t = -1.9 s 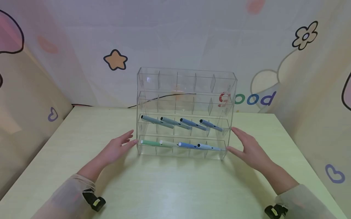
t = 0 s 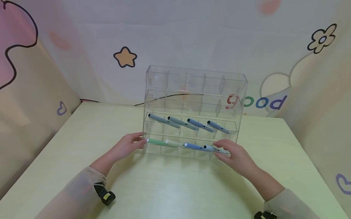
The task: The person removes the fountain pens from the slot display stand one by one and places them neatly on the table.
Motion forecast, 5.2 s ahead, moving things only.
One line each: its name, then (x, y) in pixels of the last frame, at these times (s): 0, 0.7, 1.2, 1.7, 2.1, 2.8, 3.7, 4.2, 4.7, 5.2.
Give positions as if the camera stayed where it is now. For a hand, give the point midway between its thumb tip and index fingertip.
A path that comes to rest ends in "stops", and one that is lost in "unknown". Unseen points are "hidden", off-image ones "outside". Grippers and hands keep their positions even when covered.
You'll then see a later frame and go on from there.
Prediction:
light blue fountain pen: (216, 150) (215, 150) (215, 150) (215, 150) (215, 149) (218, 146) (221, 144) (223, 141) (226, 137) (233, 134)
right hand: (213, 148) (211, 148) (210, 147) (209, 147) (209, 147) (211, 144) (214, 142) (218, 139) (223, 137) (230, 131)

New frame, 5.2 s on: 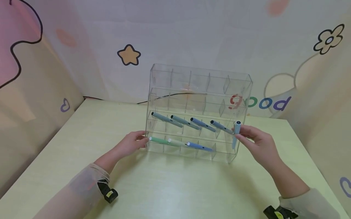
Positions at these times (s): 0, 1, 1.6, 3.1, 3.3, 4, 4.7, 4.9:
light blue fountain pen: (236, 134) (252, 134) (247, 143) (242, 151) (243, 152) stops
right hand: (233, 131) (248, 127) (244, 134) (238, 141) (238, 141) (237, 142) (237, 141) (239, 137)

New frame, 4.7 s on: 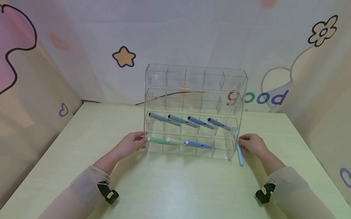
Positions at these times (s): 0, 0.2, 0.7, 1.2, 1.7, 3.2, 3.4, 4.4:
right hand: (236, 138) (238, 133) (240, 128) (240, 128) (222, 135) (198, 140) stops

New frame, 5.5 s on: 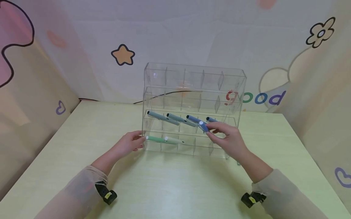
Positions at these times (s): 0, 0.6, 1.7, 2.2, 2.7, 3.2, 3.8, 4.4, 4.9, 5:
darker blue fountain pen with white end: (207, 131) (214, 131) (228, 134) (235, 135) (242, 133) (247, 135) (247, 139) (247, 144) stops
right hand: (205, 130) (211, 129) (225, 129) (231, 128) (238, 127) (244, 126) (243, 128) (242, 132) (241, 136) (241, 136)

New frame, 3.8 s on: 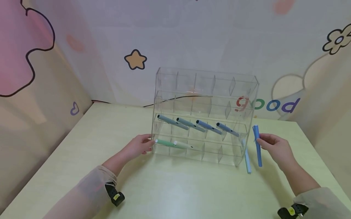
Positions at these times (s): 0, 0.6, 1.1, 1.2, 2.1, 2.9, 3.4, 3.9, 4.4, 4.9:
darker blue fountain pen with white end: (258, 146) (257, 151) (256, 154) (256, 154) (256, 157) (257, 157) (256, 158) (255, 157) stops
right hand: (254, 134) (253, 139) (252, 142) (251, 143) (250, 146) (252, 146) (251, 147) (250, 147) stops

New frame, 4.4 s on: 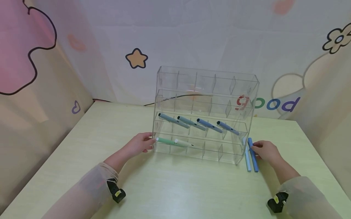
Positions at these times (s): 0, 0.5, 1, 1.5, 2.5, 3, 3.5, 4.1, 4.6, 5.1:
right hand: (249, 145) (248, 145) (249, 145) (249, 144) (252, 138) (252, 139) (251, 135) (234, 137) (220, 139) (210, 141)

